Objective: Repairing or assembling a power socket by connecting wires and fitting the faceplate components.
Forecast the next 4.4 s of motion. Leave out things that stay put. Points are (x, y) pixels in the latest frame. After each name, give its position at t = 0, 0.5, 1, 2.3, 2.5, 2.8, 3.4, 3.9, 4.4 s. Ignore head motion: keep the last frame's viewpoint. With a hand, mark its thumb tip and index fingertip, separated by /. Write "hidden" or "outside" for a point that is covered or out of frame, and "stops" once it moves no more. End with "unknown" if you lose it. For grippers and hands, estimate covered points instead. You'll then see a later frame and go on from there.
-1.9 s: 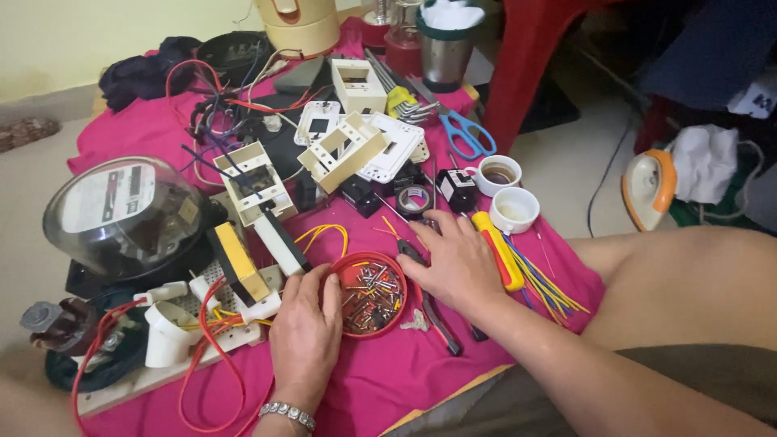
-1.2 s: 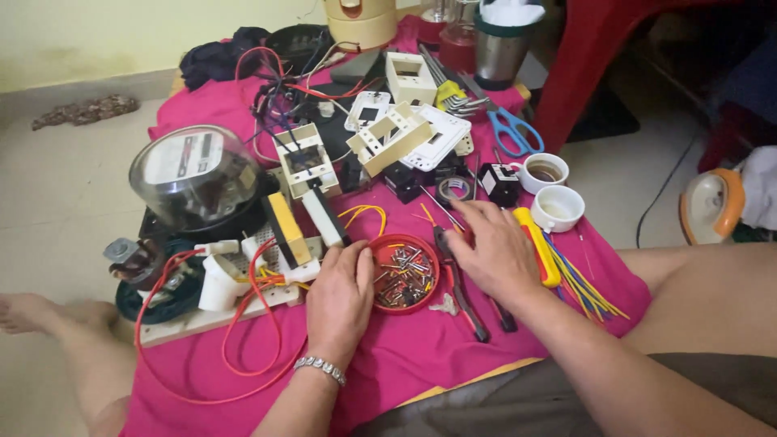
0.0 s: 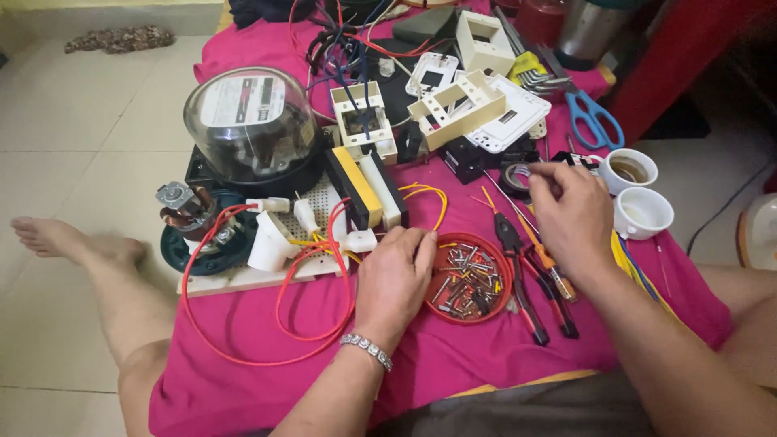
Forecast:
cream plastic socket mounting box: (456, 109) (456, 111) (470, 110) (575, 213) (540, 217) (506, 232) (532, 234) (481, 251) (447, 232)
left hand: (433, 239)/(431, 245) (432, 236)/(428, 248) (433, 236)/(427, 249) (431, 262)/(425, 250) (428, 254)/(420, 254) (426, 258)/(425, 249) (426, 256)/(424, 248) (419, 239)/(426, 267) (438, 233)/(435, 226)
right hand: (532, 182)/(530, 173) (464, 138)/(487, 100) (486, 109)/(516, 116) (639, 170)/(571, 165) (612, 165)/(521, 171) (548, 177)/(494, 188) (564, 178)/(494, 180) (501, 182)/(459, 207) (470, 187)/(458, 201)

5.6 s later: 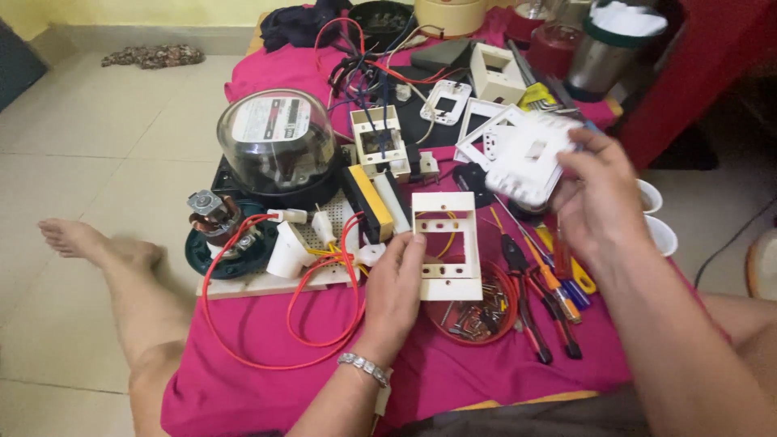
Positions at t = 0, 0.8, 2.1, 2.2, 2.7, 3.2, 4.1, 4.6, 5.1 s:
cream plastic socket mounting box: (446, 245) (442, 254) (443, 265) (443, 265) (444, 265) (445, 264) (445, 263) (444, 265) (383, 249)
white faceplate with small rectangular opening: (533, 155) (455, 248) (443, 258) (443, 258) (446, 258) (447, 257) (447, 256) (444, 258) (382, 240)
left hand: (417, 242)/(426, 241) (420, 248)/(435, 247) (437, 245)/(424, 233) (439, 243)/(425, 232) (445, 243)/(427, 233) (443, 243)/(425, 232) (444, 243)/(426, 232) (441, 243)/(425, 235) (374, 222)/(368, 223)
right hand: (566, 160)/(574, 133) (468, 240)/(487, 204) (456, 251)/(464, 215) (456, 251)/(463, 215) (463, 252)/(466, 217) (464, 251)/(468, 217) (465, 252)/(469, 217) (457, 251)/(464, 219) (515, 269)/(512, 253)

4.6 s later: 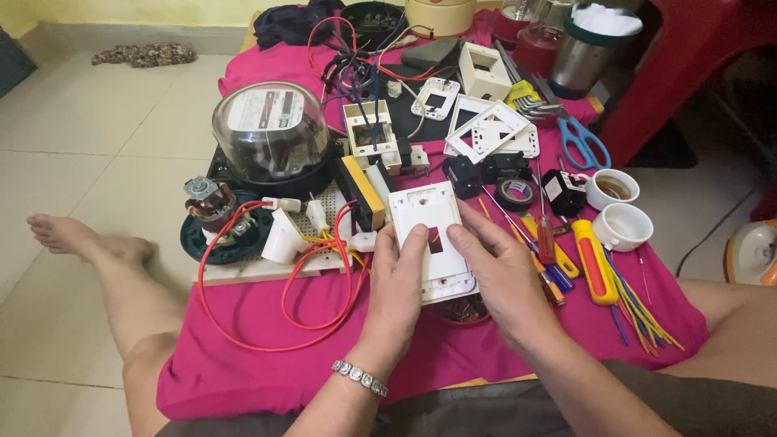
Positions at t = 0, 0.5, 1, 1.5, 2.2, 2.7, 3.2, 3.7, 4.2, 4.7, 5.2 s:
cream plastic socket mounting box: (432, 248) (374, 233) (395, 252) (395, 254) (402, 253) (417, 243) (420, 241) (423, 228) (440, 210) (445, 214) (447, 219)
white faceplate with small rectangular opening: (432, 239) (373, 224) (396, 246) (395, 249) (403, 248) (433, 245) (436, 243) (439, 234) (451, 221) (451, 229) (452, 239)
small metal screw: hidden hidden hidden hidden hidden (445, 204) (449, 206) (454, 204) (471, 209) (471, 219) hidden
left hand: (429, 225)/(415, 222) (366, 204)/(360, 210) (388, 230)/(386, 231) (388, 234)/(387, 230) (402, 231)/(389, 229) (441, 230)/(402, 214) (447, 233)/(405, 211) (444, 233)/(400, 201) (456, 234)/(419, 188) (455, 250)/(427, 193) (455, 260)/(436, 198)
right hand: (444, 232)/(452, 205) (500, 253)/(497, 239) (490, 272)/(481, 259) (448, 265)/(451, 263) (487, 230)/(479, 217) (460, 208)/(456, 200) (460, 211)/(458, 204) (469, 213)/(468, 204) (479, 208)/(476, 214) (478, 233)/(477, 233) (484, 228)/(476, 239)

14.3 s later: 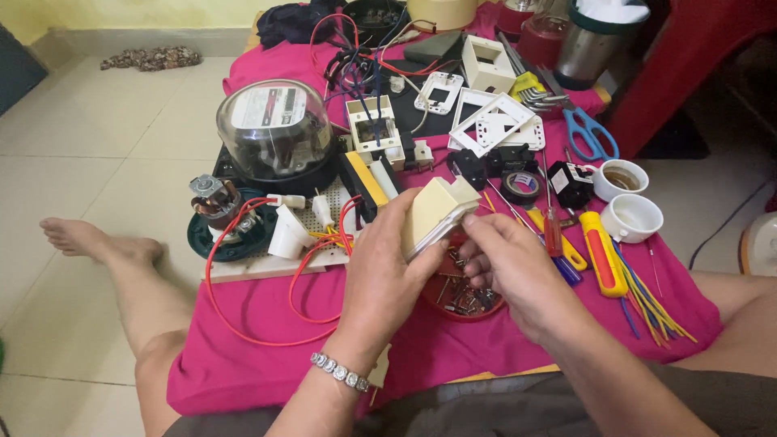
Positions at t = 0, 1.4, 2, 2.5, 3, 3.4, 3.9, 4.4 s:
cream plastic socket mounting box: (436, 214) (442, 253) (440, 255) (440, 257) (438, 259) (439, 264) stops
white faceplate with small rectangular opening: (441, 229) (456, 258) (453, 260) (453, 262) (452, 264) (451, 269) (451, 269) (456, 275)
left hand: (446, 248)/(421, 192) (465, 247)/(423, 220) (463, 250)/(421, 225) (460, 251)/(421, 227) (461, 254)/(423, 230) (462, 255)/(426, 234) (462, 256)/(425, 235) (463, 261)/(432, 243)
right hand: (469, 220)/(459, 230) (477, 227)/(485, 234) (475, 228)/(485, 232) (475, 233)/(479, 232) (478, 228)/(483, 244) (480, 234)/(482, 239) (477, 239)/(476, 231) (478, 241)/(480, 237)

